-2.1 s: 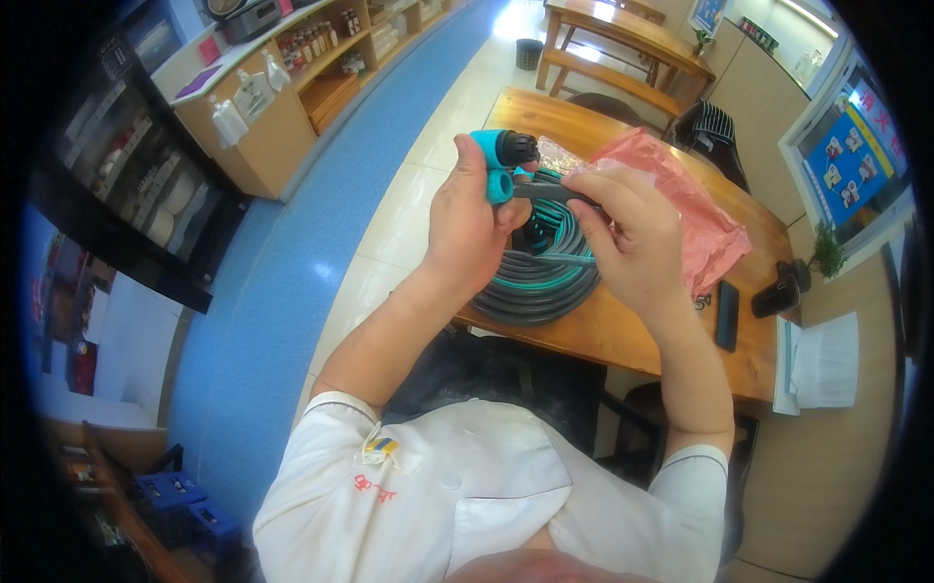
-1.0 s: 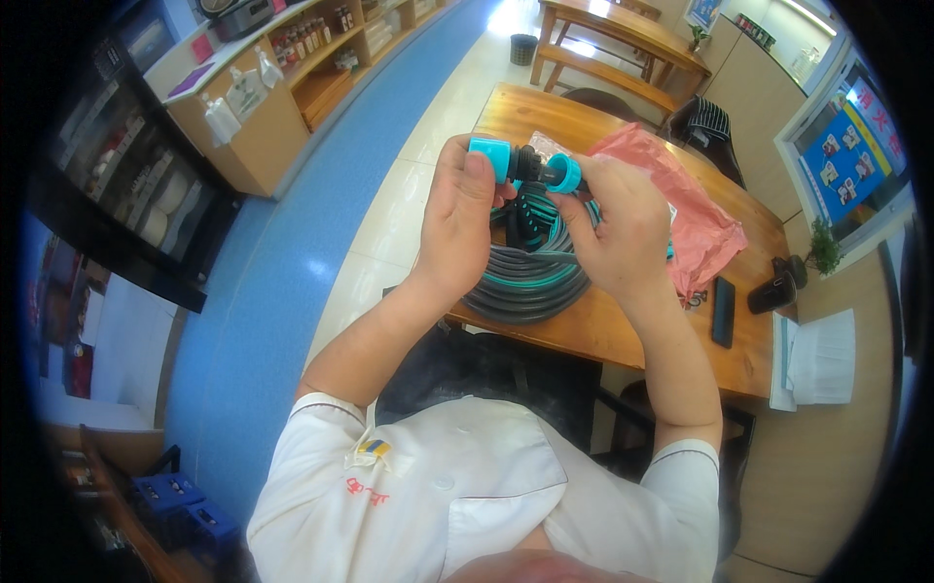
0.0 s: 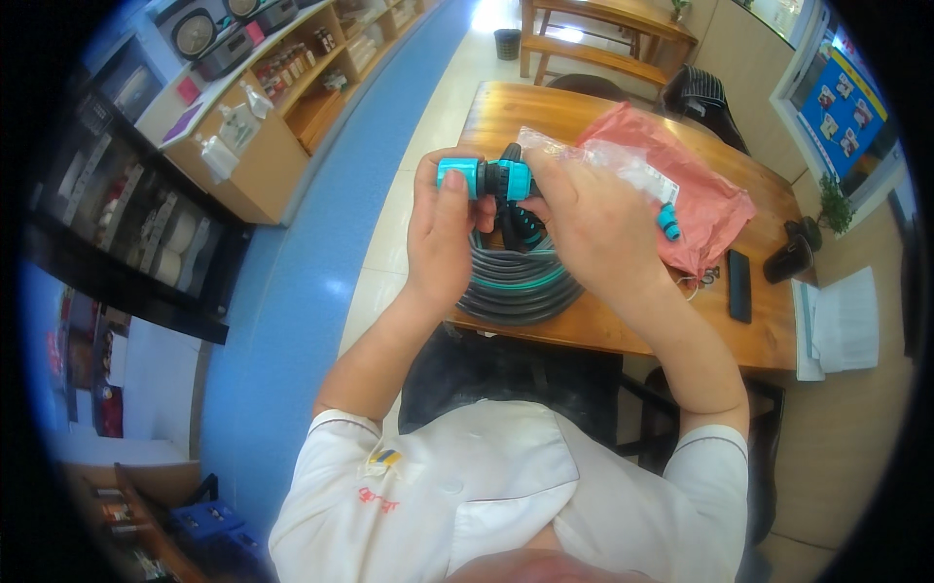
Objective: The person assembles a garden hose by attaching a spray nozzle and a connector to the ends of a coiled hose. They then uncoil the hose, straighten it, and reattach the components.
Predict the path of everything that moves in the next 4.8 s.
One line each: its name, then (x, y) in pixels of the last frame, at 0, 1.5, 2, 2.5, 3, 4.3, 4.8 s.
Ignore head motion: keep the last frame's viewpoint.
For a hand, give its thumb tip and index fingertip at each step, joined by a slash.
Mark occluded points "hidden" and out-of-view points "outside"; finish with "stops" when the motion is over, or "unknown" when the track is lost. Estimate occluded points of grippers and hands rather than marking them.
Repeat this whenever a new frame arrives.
gray and teal garden hose: (518, 274) (532, 281) (475, 258) (472, 250) (545, 274) (524, 275) (524, 278)
teal and black hose connector: (470, 178) (510, 199) (585, 255) (587, 244) (509, 175) (514, 204) (509, 208)
teal connector locking ring: (517, 181) (567, 200) (560, 198) (553, 196) (547, 194) (541, 215) (545, 221)
left hand: (448, 165)/(473, 156) (510, 219)/(529, 155) (623, 270)/(613, 230) (625, 260)/(614, 221) (472, 147)/(515, 142) (490, 160)/(514, 184) (482, 163)/(503, 181)
right hand: (526, 201)/(533, 154) (566, 213)/(565, 191) (583, 254)/(578, 213) (583, 252)/(580, 206) (563, 218)/(571, 199) (555, 233)/(578, 233) (564, 229)/(566, 251)

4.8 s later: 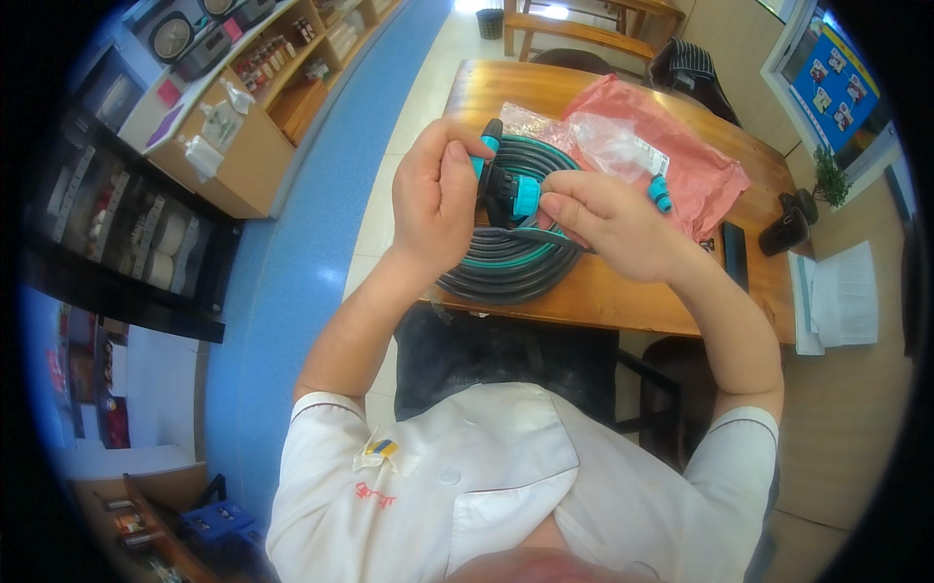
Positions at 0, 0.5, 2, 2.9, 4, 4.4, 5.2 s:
gray and teal garden hose: (508, 255) (508, 255) (511, 258) (516, 264) (497, 212) (529, 212) (531, 217)
teal and black hose connector: (487, 184) (495, 187) (499, 187) (498, 181) (491, 285) (463, 296) (460, 290)
teal connector locking ring: (527, 195) (528, 203) (527, 191) (542, 183) (528, 275) (498, 289) (496, 289)
left hand: (457, 139)/(481, 157) (471, 144)/(488, 166) (476, 153)/(489, 161) (530, 206)/(504, 154) (522, 306)/(501, 262) (485, 311)/(472, 269) (463, 308)/(455, 264)
right hand: (546, 202)/(551, 226) (539, 220)/(559, 219) (516, 221)/(528, 169) (528, 213)/(537, 168) (525, 309)/(533, 258) (505, 311)/(511, 271) (510, 300)/(517, 277)

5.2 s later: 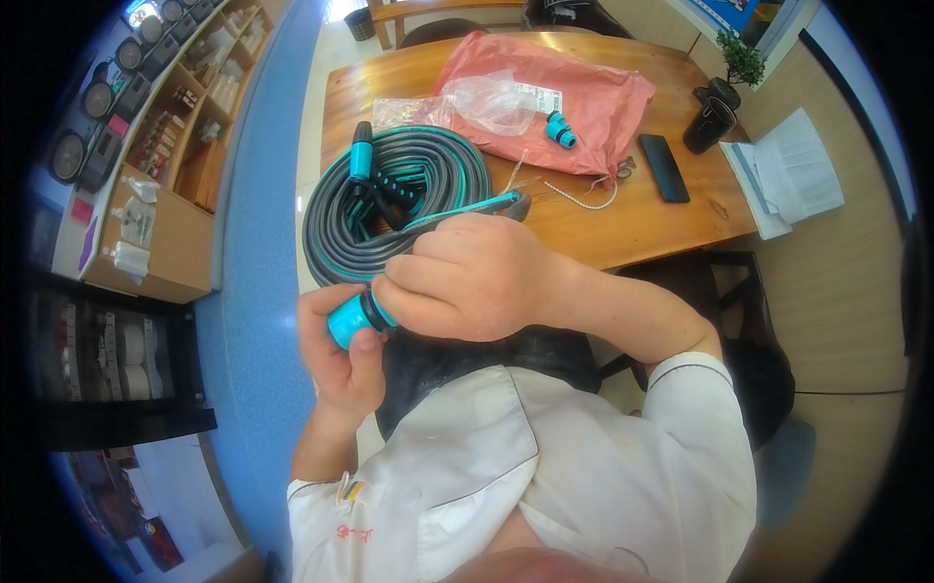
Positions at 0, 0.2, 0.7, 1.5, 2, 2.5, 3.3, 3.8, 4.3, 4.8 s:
gray and teal garden hose: (394, 219) (386, 225) (365, 226) (370, 216) (400, 287) (407, 285) (318, 242) (322, 242) (410, 267) (410, 278)
teal and black hose connector: (356, 318) (353, 316) (369, 294) (367, 274) (364, 229) (373, 229) (383, 237) (393, 236) (383, 191) (379, 205)
teal connector locking ring: (385, 306) (386, 303) (398, 281) (401, 260) (398, 215) (407, 215) hidden hidden (420, 171) (412, 191)
left hand: (369, 333)/(350, 290) (369, 325)/(344, 286) (394, 305)/(371, 268) (382, 267)/(376, 251) (368, 201)/(380, 215) (394, 226)/(376, 216) (401, 222)/(384, 217) (415, 224)/(390, 213) (402, 207)/(376, 177) (404, 213)/(380, 186)
right hand: (407, 311)/(400, 287) (401, 316)/(391, 279) (400, 309)/(391, 264) (409, 283)/(400, 240) (408, 243)/(387, 196) (411, 246)/(408, 204) (401, 211)/(412, 203) (412, 221)/(423, 208) (423, 193)/(396, 161) (409, 230)/(408, 173)

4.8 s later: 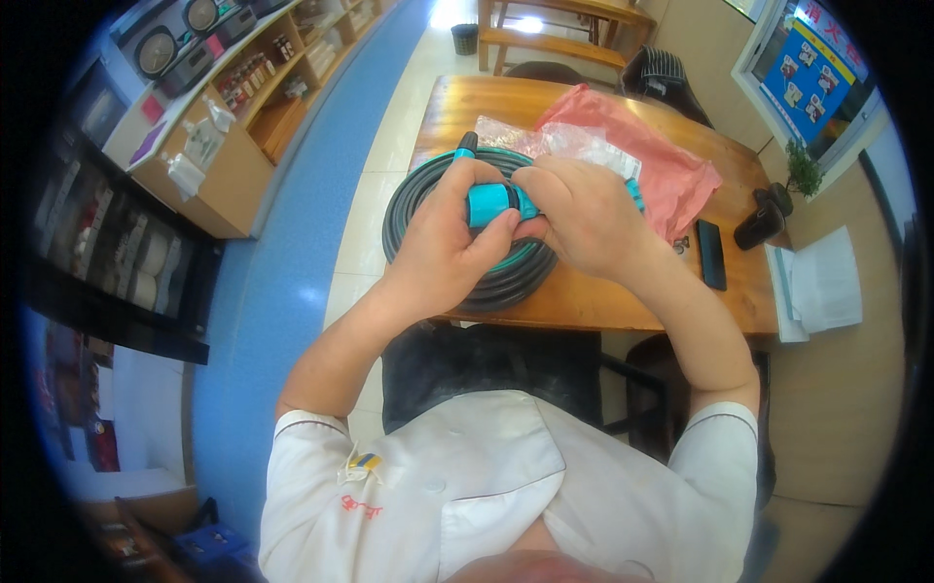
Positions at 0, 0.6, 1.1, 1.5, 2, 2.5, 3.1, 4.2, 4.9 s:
gray and teal garden hose: (499, 274) (497, 276) (476, 248) (484, 243) (479, 245) (477, 257) (481, 258) (491, 253) (499, 254)
teal and black hose connector: (493, 204) (509, 202) (627, 165) (629, 168) (577, 163) (588, 183) (574, 195) (563, 198) (558, 197)
teal connector locking ring: (525, 203) (546, 202) (641, 188) (646, 188) (605, 181) (615, 192) (603, 207) (592, 210) (590, 208)
black and teal spray nozzle: (466, 150) (466, 150) (464, 171) (459, 149) (429, 124) (420, 141) (423, 171) hidden (436, 168)
left hand: (512, 218)/(498, 189) (509, 226)/(508, 180) (456, 177)/(429, 168) (462, 140)/(441, 135) (398, 98)/(411, 109) (367, 109)/(358, 80) (394, 141)/(390, 127) unknown
right hand: (512, 233)/(527, 187) (529, 233)/(527, 193) (621, 197)/(631, 149) (620, 200)/(634, 154) (585, 193)/(587, 144) (587, 215)/(593, 159) (573, 223)/(581, 168) (562, 225)/(570, 171) (563, 224)/(572, 168)

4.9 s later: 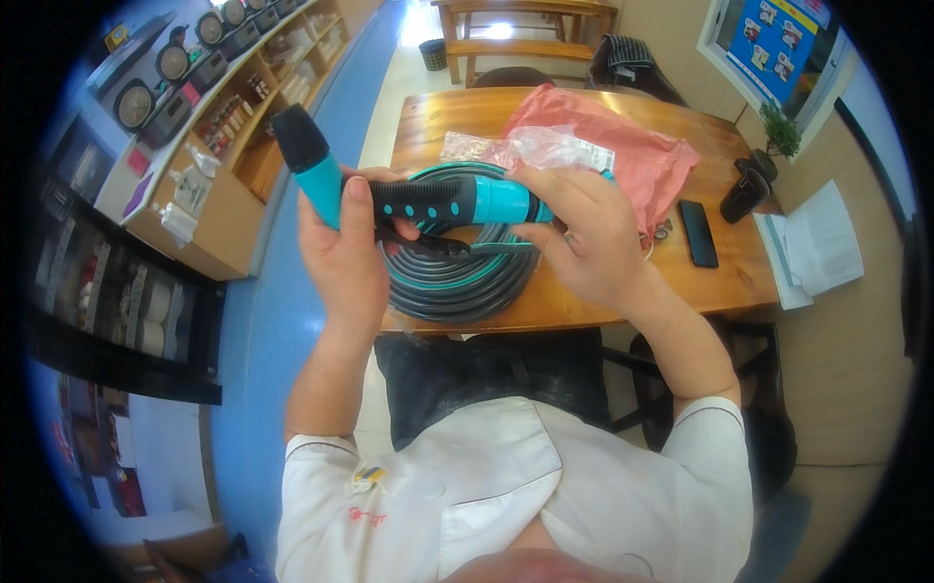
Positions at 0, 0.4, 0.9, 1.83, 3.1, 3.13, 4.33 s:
gray and teal garden hose: (460, 267) (453, 269) (457, 272) (471, 275) (492, 247) (491, 245) (490, 239)
teal and black hose connector: (509, 203) (502, 200) (509, 204) (481, 210) hidden hidden (658, 172)
teal connector locking ring: (543, 208) (535, 206) (543, 211) (515, 215) hidden hidden (646, 166)
black and teal spray nozzle: (382, 197) (374, 195) (386, 198) (367, 213) (610, 153) (630, 148) (744, 203)
left hand: (350, 175)/(357, 174) (334, 171)/(353, 175) (352, 174)/(365, 180) (340, 197)/(352, 193) (475, 221)/(472, 175) (471, 223)/(468, 179) (410, 252)/(412, 232)
right hand: (521, 228)/(517, 173) (518, 227)/(517, 175) (517, 232)/(519, 181) (493, 238)/(491, 187) (570, 170)/(582, 143) (588, 164)/(593, 143) (712, 199)/(695, 178)

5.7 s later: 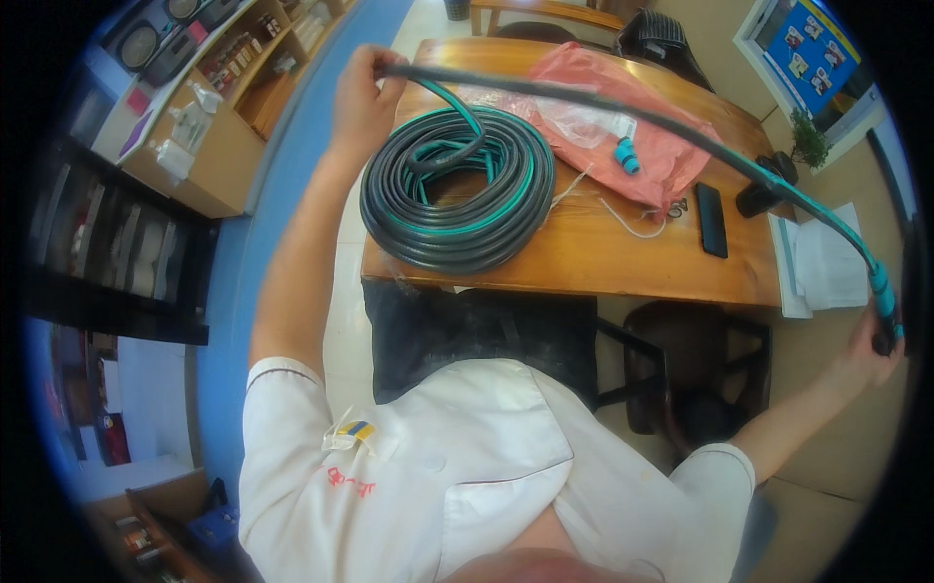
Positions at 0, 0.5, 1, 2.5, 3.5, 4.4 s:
gray and teal garden hose: (458, 182) (455, 185) (461, 190) (429, 137) (356, 60) (214, 122)
teal and black hose connector: (881, 289) (861, 280) (686, 199) (257, 84) (198, 68) (133, 325)
teal connector locking ring: (879, 275) (856, 270) (662, 201) hidden hidden (136, 317)
black and teal spray nozzle: (886, 328) (873, 309) (749, 200) (319, 93) (172, 158) (124, 340)
left hand: (402, 69)/(393, 64) outside/(331, 8) outside (282, 63)/(299, 81) (208, 165)/(181, 106) (119, 344)/(119, 329)
right hand: (897, 332)/(898, 308) (883, 310)/(882, 287) (786, 201)/(766, 179) (297, 120)/(296, 97) (178, 138)/(173, 91) (58, 199)/(67, 196)

